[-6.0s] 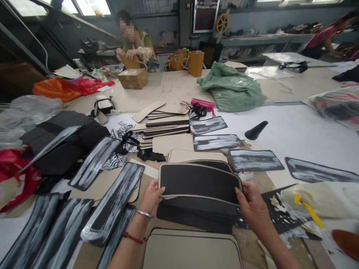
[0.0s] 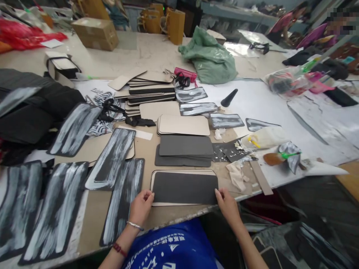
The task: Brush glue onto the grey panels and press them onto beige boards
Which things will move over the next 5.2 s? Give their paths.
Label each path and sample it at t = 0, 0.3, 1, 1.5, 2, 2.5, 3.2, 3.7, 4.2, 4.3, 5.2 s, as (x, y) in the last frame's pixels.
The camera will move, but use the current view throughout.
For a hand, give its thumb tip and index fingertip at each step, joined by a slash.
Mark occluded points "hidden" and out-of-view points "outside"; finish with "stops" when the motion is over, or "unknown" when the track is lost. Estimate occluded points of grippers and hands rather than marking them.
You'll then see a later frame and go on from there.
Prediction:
left hand: (154, 193)/(153, 199) (154, 194)/(153, 199) (152, 196)/(152, 198) (153, 195)/(152, 198) (154, 195)/(153, 198) (153, 196)/(152, 198) (151, 197)/(151, 196) (175, 207)/(177, 187) (156, 190)/(157, 183) (156, 188)/(155, 182) (154, 183)/(154, 186)
right hand: (216, 189)/(219, 197) (215, 186)/(217, 190) stops

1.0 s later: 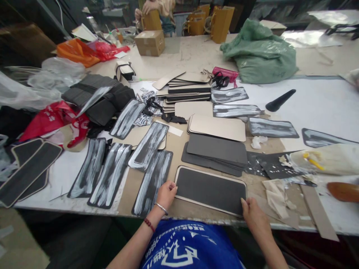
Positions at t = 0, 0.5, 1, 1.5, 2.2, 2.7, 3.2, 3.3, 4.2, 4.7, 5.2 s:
left hand: (175, 188)/(175, 190) (177, 188)/(175, 190) (178, 188)/(176, 190) (177, 188)/(176, 190) (174, 189)/(175, 188) (195, 206)/(200, 187) (180, 184)/(181, 177) (180, 182)/(180, 176) (178, 176)/(178, 180) stops

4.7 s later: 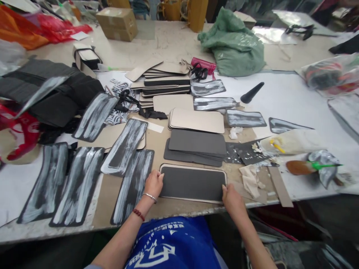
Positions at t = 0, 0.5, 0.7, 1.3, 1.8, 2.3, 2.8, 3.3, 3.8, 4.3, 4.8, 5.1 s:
left hand: (162, 175)/(161, 179) (162, 175)/(161, 178) (162, 174)/(162, 178) (163, 174)/(162, 177) (163, 174)/(161, 177) (162, 175)/(160, 176) (181, 185)/(180, 169) unknown
right hand: (224, 187)/(226, 191) (224, 187)/(226, 191) (224, 187)/(225, 191) (224, 187)/(225, 191) (224, 188)/(225, 191) (224, 188)/(224, 191) (224, 188)/(226, 192) (231, 188)/(231, 192) (196, 184)/(201, 169) (211, 180)/(218, 167) (225, 184)/(227, 180) (222, 182)/(221, 182)

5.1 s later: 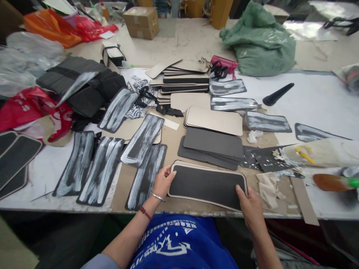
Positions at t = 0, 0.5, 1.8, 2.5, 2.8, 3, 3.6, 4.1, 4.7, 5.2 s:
grey panel: (208, 186) (204, 185) (198, 172) (190, 165) (188, 163) (178, 155) (180, 156) (174, 155) (173, 157) (171, 162)
beige board: (208, 186) (204, 185) (198, 172) (190, 165) (188, 163) (178, 155) (180, 156) (174, 155) (173, 157) (171, 163)
left hand: (175, 172)/(173, 168) (173, 170)/(175, 170) (190, 159)/(188, 163) (181, 155)/(183, 152) (180, 157)/(181, 153) (170, 150)/(171, 147) (170, 155)/(172, 148) (168, 152)/(168, 146) (164, 154)/(164, 148) (160, 157)/(161, 151)
right hand: (237, 186)/(235, 186) (235, 188)/(232, 189) (210, 167)/(203, 160) (195, 168)/(192, 164) (193, 168)/(192, 166) (194, 186)/(191, 189) (189, 168)/(187, 166) (188, 170)/(187, 167) (183, 168)/(190, 171) (183, 168)/(183, 171)

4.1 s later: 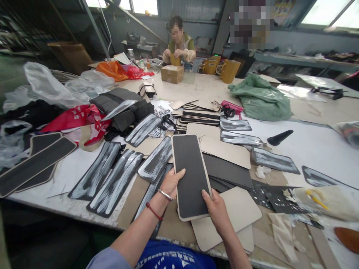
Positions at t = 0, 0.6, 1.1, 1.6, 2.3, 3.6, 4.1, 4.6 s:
grey panel: (190, 175) (190, 176) (189, 181) (187, 181) (189, 190) outside outside hidden
beige board: (190, 175) (190, 176) (189, 181) (187, 181) (189, 190) outside outside hidden
left hand: (188, 170)/(186, 166) (187, 171)/(184, 166) (184, 173)/(182, 169) (183, 175)/(181, 169) (177, 173)/(177, 170) outside outside (205, 254)/(219, 239)
right hand: (204, 190)/(200, 189) (199, 188)/(204, 193) (201, 187)/(199, 191) (196, 192)/(196, 190) (204, 208)/(203, 200) unknown

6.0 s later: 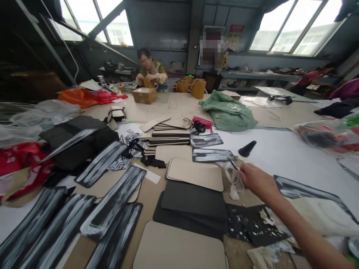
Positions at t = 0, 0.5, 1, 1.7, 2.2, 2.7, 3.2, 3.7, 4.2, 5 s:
grey panel: (234, 164) (270, 218) (196, 248) (183, 256) stops
left hand: (172, 237)/(172, 230) (170, 226)/(179, 221) (141, 242)/(143, 240) (142, 248)/(142, 251) (141, 250)/(138, 251) (141, 250)/(138, 251) (141, 250)/(139, 252) (140, 251)/(139, 252) (139, 252)/(137, 249) (165, 268)/(168, 236)

